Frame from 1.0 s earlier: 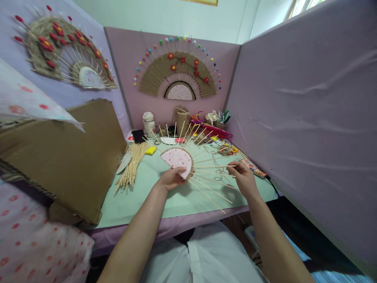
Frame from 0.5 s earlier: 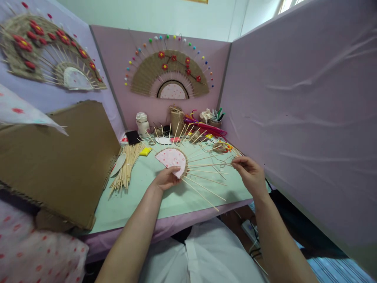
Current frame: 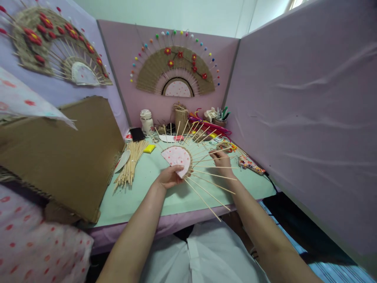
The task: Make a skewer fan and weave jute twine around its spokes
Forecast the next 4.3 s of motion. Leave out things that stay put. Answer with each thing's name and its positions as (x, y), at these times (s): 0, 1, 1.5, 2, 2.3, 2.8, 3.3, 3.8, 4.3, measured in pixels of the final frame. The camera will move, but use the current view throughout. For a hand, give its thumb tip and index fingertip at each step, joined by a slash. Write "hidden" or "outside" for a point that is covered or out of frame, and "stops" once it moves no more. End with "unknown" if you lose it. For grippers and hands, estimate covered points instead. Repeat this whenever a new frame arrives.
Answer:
jute twine strand: (207, 156) (201, 155) (203, 155) (207, 154) (216, 158) (223, 164) (219, 159) (199, 153) (198, 154)
right hand: (211, 153)/(209, 153) (203, 149)/(202, 150) (206, 149)/(204, 149) (210, 149)/(208, 149) (220, 155)/(220, 155) (232, 161)/(231, 161) (226, 153)/(226, 154) (198, 147)/(199, 149) (198, 150)/(199, 152)

